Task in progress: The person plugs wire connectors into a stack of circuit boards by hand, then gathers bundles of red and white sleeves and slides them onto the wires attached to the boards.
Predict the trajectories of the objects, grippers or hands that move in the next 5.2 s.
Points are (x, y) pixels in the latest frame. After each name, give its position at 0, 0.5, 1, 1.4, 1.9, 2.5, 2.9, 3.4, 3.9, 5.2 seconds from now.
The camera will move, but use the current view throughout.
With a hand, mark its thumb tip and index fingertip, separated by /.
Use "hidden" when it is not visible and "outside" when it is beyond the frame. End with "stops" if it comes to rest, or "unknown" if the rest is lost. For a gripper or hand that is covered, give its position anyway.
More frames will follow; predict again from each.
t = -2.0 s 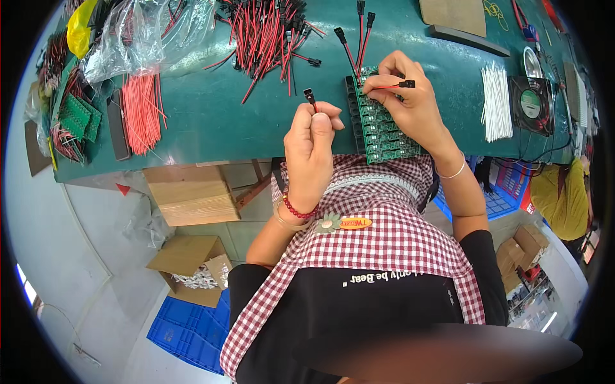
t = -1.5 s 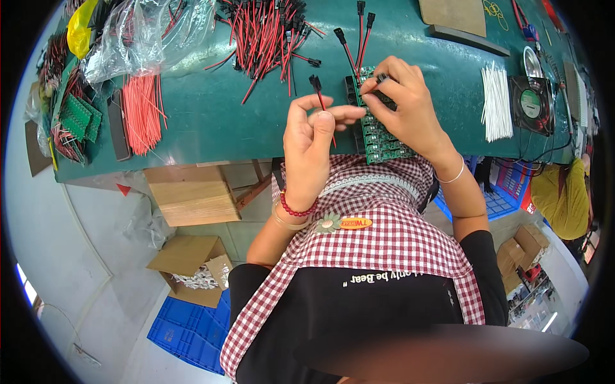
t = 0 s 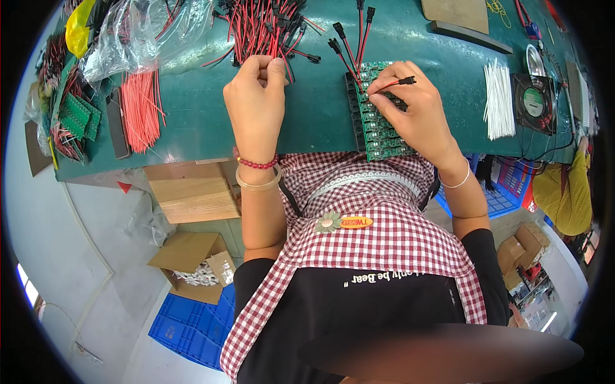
red and black connector wire: (393, 85) (348, 73) stops
red and black connector wire: (276, 46) (301, 86) (388, 108) (415, 160) (398, 97) (400, 94) (395, 101) (377, 93) (352, 86) (352, 86)
red and black connector wire: hidden (298, 75) (355, 121) (355, 130) (306, 121) (309, 121) (318, 121) (330, 122) (347, 126) (399, 102)
red and black connector wire: hidden (292, 67) (357, 103) (362, 118) (299, 99) (304, 100) (311, 98) (320, 96) (341, 110) (310, 118)
left hand: (279, 60)/(275, 68) (311, 95)/(309, 102) (356, 139)/(357, 137) (353, 147)/(356, 151) (312, 129)/(318, 125) (316, 128)/(321, 125) unknown
right hand: (376, 98)/(376, 95) (376, 109)/(386, 102) (378, 124)/(380, 117) (385, 156)/(386, 146) (383, 110)/(384, 102) (384, 109)/(386, 101) (383, 111)/(386, 105) (377, 109)/(382, 105) (356, 162)/(360, 152) (383, 120)/(384, 112)

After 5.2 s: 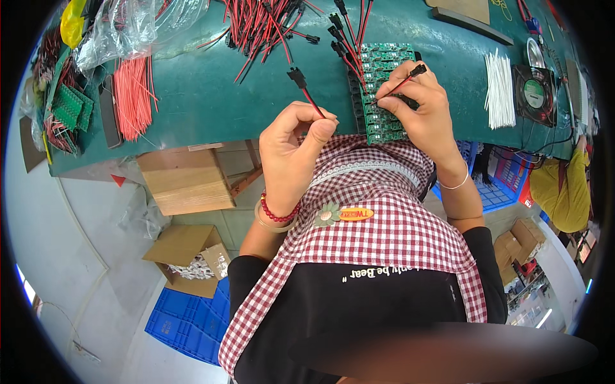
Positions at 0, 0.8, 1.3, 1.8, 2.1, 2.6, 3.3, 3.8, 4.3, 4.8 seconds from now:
red and black connector wire: (400, 84) (376, 86) (368, 82) stops
red and black connector wire: (308, 96) (337, 93) (379, 135) (411, 100) (399, 99) (398, 103) (391, 92) (379, 83) stops
red and black connector wire: hidden hidden hidden hidden (295, 71) (314, 105) (332, 111) (357, 121) (407, 113) (408, 103)
left hand: (330, 121)/(326, 117) (345, 120)/(341, 118) (375, 159)/(378, 134) (270, 17)/(256, 25) (291, 57)/(282, 60) (316, 98)/(306, 97) (337, 106)/(324, 102) (361, 119)/(348, 111) (284, 37)/(263, 36) (277, 52)/(272, 59)
right hand: (383, 103)/(384, 95) (372, 108)/(380, 100) (375, 175)/(374, 168) (387, 115)/(387, 109) (379, 114)/(380, 107) (380, 111)/(380, 107) (376, 115)/(385, 110) (381, 136)/(393, 123) (388, 118)/(387, 113) (388, 115)/(387, 110)

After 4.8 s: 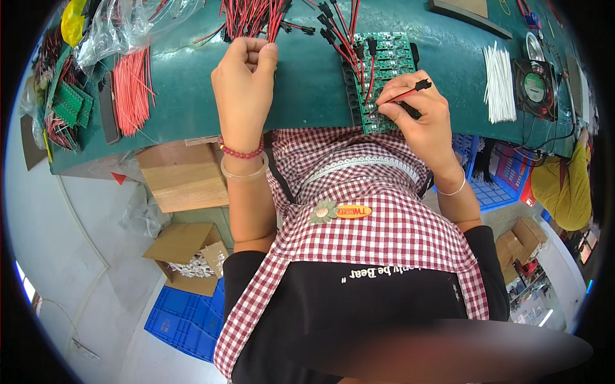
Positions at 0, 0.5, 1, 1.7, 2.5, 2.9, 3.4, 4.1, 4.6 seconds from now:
red and black connector wire: (404, 93) (397, 109) (365, 93) stops
red and black connector wire: (273, 27) (270, 34) (263, 53) (379, 119) (409, 128) (402, 107) (399, 111) (398, 120) (392, 123)
red and black connector wire: (277, 27) (273, 34) (268, 51) (379, 113) (373, 97) (249, 70) (265, 74) (269, 78) (275, 75)
left hand: (271, 44)/(267, 52) (265, 48)/(268, 56) (264, 80)/(280, 75) (339, 135)/(344, 132) (353, 133)/(352, 136) (278, 105)/(282, 95) (282, 106)/(287, 98) (285, 109)/(290, 101) (289, 108)/(295, 101)
right hand: (385, 107)/(384, 102) (381, 116)/(384, 108) (377, 118)/(389, 105) (393, 112)/(390, 106) (368, 132)/(375, 124) (388, 119)/(391, 112) (391, 117)/(392, 113) (395, 113)/(385, 113) (393, 115)/(386, 114)

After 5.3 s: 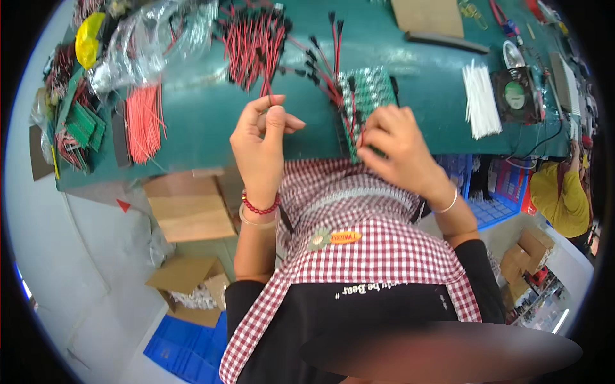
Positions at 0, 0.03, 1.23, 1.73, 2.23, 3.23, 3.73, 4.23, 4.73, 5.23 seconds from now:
bundle of red sleeves: hidden hidden (149, 120) (146, 123) (167, 133) (367, 67) (351, 61) stops
bundle of white sleeves: hidden hidden (470, 101) (470, 102) (497, 84) (432, 89) (370, 71) (366, 73) (367, 74) (393, 83)
left hand: (278, 110)/(282, 107) (273, 98)/(276, 96) (159, 116)/(150, 125) (142, 117)/(139, 124) (175, 127)/(174, 120) (358, 90)/(356, 80) (336, 76)/(333, 69) (336, 78)/(333, 72) stops
right hand: (365, 155)/(371, 147) (362, 156)/(369, 148) (472, 100)/(478, 106) (469, 100)/(476, 108) (481, 99)/(479, 102) (422, 92)/(419, 87) (363, 74)/(365, 71) (360, 78)/(364, 73) (361, 76)/(360, 68) (385, 90)/(381, 83)

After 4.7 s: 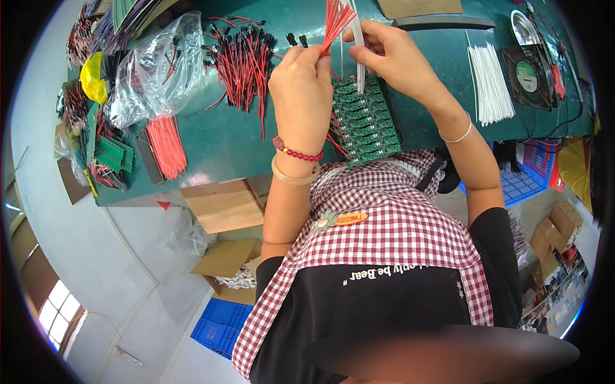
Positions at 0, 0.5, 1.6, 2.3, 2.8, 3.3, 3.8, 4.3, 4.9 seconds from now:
bundle of red sleeves: (331, 35) (331, 36) (339, 52) (341, 52) (341, 52) (336, 49) (327, 45) (293, 61) (339, 68)
bundle of white sleeves: (358, 46) (388, 52) (363, 52) (353, 56) (373, 52) (393, 66) (369, 70) (362, 70) (354, 74)
left hand: (326, 58)/(323, 53) (326, 60)/(324, 55) (330, 76)/(328, 71) (332, 73)/(330, 67) (331, 69)/(329, 64) (331, 70)/(327, 63) (326, 72)/(322, 62) (314, 71)/(310, 59) (332, 89)/(328, 78)
right hand: (352, 50)/(350, 41) (381, 61)/(376, 53) (354, 59)/(359, 54) (347, 64)/(351, 53) (365, 60)/(368, 54) (382, 79)/(380, 75) (361, 76)/(360, 74) (356, 77)/(356, 73) (351, 80)/(354, 73)

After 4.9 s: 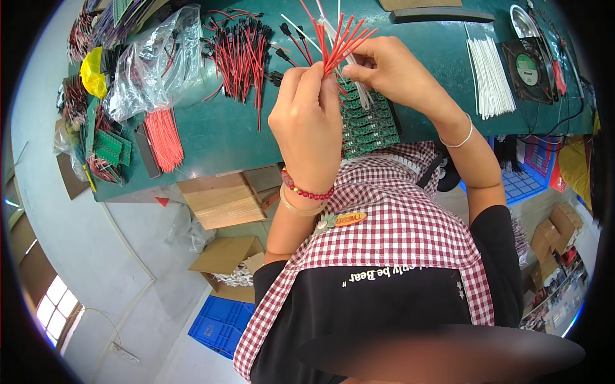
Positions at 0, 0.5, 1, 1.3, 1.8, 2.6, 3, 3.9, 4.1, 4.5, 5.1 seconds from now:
bundle of red sleeves: (334, 58) (334, 53) (332, 52) (333, 52) (327, 57) (346, 69) (347, 65) (347, 63) (346, 63) (346, 62) (352, 69)
bundle of white sleeves: (350, 65) (402, 65) (408, 74) (412, 75) (397, 68) (374, 64) (366, 70) (399, 75) (399, 77) (394, 76) (379, 77)
left hand: (327, 79)/(322, 68) (327, 71)/(323, 61) (325, 70)/(321, 61) (327, 70)/(323, 60) (331, 70)/(329, 62) (335, 85)/(330, 74) (335, 85)/(333, 73) (334, 82)/(331, 71) (335, 80)/(332, 70) (339, 80)/(333, 68) (342, 86)/(339, 74)
right hand: (347, 71)/(350, 65) (393, 77)/(390, 75) (400, 83)/(401, 84) (402, 86)/(403, 84) (383, 75)/(384, 73) (365, 68)/(370, 63) (357, 78)/(354, 69) (389, 83)/(387, 80) (391, 85)/(387, 81) (382, 80)/(380, 77) (371, 79)/(375, 73)

